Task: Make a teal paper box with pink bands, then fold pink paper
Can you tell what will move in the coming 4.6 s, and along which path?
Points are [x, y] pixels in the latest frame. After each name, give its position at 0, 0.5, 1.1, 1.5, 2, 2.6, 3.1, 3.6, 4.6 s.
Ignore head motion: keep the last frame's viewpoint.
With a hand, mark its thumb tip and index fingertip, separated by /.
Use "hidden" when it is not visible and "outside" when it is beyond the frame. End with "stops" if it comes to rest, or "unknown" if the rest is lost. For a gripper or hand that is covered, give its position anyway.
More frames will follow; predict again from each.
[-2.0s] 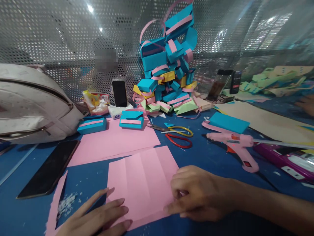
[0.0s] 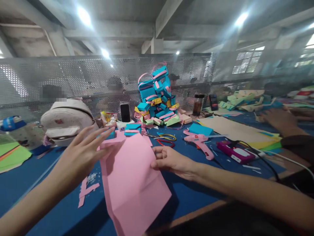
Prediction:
creased pink paper sheet: [133, 180] [132, 170] [143, 154] [136, 160] [136, 168] [134, 159] [150, 170] [146, 168] [144, 184]
left hand: [98, 150]/[116, 143] [129, 169]/[136, 148] [141, 175]/[135, 145] unknown
right hand: [150, 167]/[146, 156] [139, 163]/[138, 149] [136, 153]/[137, 143] [131, 159]/[135, 164] [143, 148]/[145, 150] [172, 142]/[176, 144] [151, 150]/[150, 144] [151, 150]/[153, 150] [157, 159]/[154, 161]

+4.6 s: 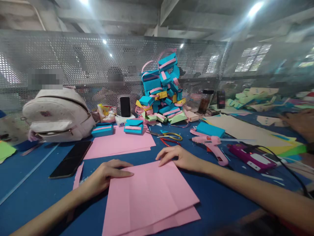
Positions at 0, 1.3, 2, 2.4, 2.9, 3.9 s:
creased pink paper sheet: [148, 195] [143, 156] [143, 159] [140, 150] [140, 149] [139, 147]
left hand: [125, 177]/[134, 175] [107, 152]/[105, 140] [113, 141]/[104, 134] [122, 136]/[119, 128] [117, 136]/[115, 130] [119, 146]/[116, 135]
right hand: [164, 164]/[160, 167] [168, 141]/[167, 140] [170, 134]/[176, 134] [161, 134]/[159, 128] [160, 136]/[158, 129] [161, 142]/[160, 131]

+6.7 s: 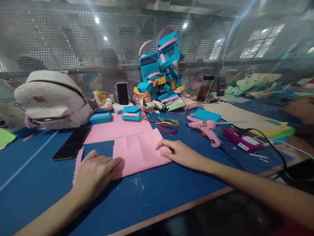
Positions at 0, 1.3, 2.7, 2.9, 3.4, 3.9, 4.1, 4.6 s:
left hand: [120, 163]/[121, 163] [133, 188]/[144, 164] [125, 191]/[132, 173] [125, 189]/[131, 174] [119, 187]/[124, 177] [145, 185]/[149, 167] [135, 185]/[139, 171] [110, 191]/[118, 177]
right hand: [163, 153]/[157, 150] [157, 186]/[145, 163] [152, 201]/[139, 173] [164, 187]/[153, 168] [181, 175]/[174, 163] [162, 185]/[153, 167] [173, 177]/[164, 166] [178, 173]/[173, 164]

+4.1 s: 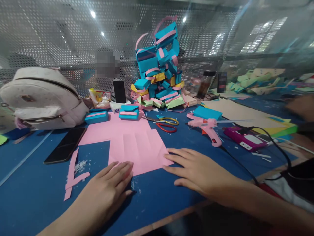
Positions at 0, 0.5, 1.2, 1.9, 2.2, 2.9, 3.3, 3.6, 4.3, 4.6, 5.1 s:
creased pink paper sheet: [137, 153] [138, 156] [137, 146] [146, 153] [146, 155] [139, 151] [141, 146] [147, 154] [143, 174] [140, 173] [139, 144]
left hand: [131, 189]/[136, 174] [104, 197]/[113, 182] [135, 163]/[143, 161] [143, 141]/[146, 143] [147, 138]/[151, 143] [139, 134]/[143, 139] [121, 130]/[122, 136] [109, 137]/[108, 145] [126, 180]/[130, 153] [129, 187]/[142, 165] [99, 129]/[107, 126]
right hand: [172, 180]/[162, 169] [177, 176]/[171, 166] [168, 161]/[161, 158] [156, 139]/[157, 137] [152, 137]/[153, 138] [153, 126]/[152, 126] [164, 95]/[167, 102] [167, 92]/[170, 99] [159, 158]/[149, 141] [163, 181]/[148, 162] [169, 134]/[173, 108]

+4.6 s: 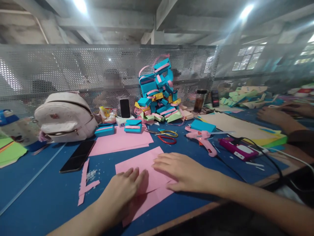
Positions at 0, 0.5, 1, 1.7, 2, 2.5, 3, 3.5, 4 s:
creased pink paper sheet: [146, 180] [145, 151] [137, 144] [156, 180] [150, 176] [151, 179] [156, 198] [160, 191] [147, 178]
left hand: [136, 192]/[147, 173] [116, 138]/[120, 137] [115, 152]/[114, 143] [137, 163]/[133, 159] [128, 160]/[123, 164] [128, 169]/[131, 167] [123, 178]/[141, 172] [132, 163]/[133, 166] [133, 160]/[129, 158]
right hand: [166, 186]/[152, 169] [169, 144]/[171, 122] [164, 148]/[158, 146] [167, 142]/[161, 141] [165, 148]/[164, 145] [164, 159]/[160, 157] [169, 161]/[157, 163] [165, 175]/[154, 151] [159, 133]/[152, 126]

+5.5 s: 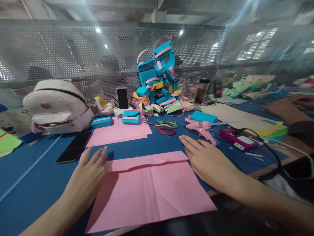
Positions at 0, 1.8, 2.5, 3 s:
creased pink paper sheet: [150, 187] [147, 173] [139, 167] [143, 143]
left hand: [101, 169]/[109, 159] [94, 209]/[113, 192] [143, 146]/[138, 149] [126, 137]/[124, 133]
right hand: [191, 158]/[181, 148] [203, 176]/[205, 185] [163, 171]/[161, 175] [172, 131]/[164, 128]

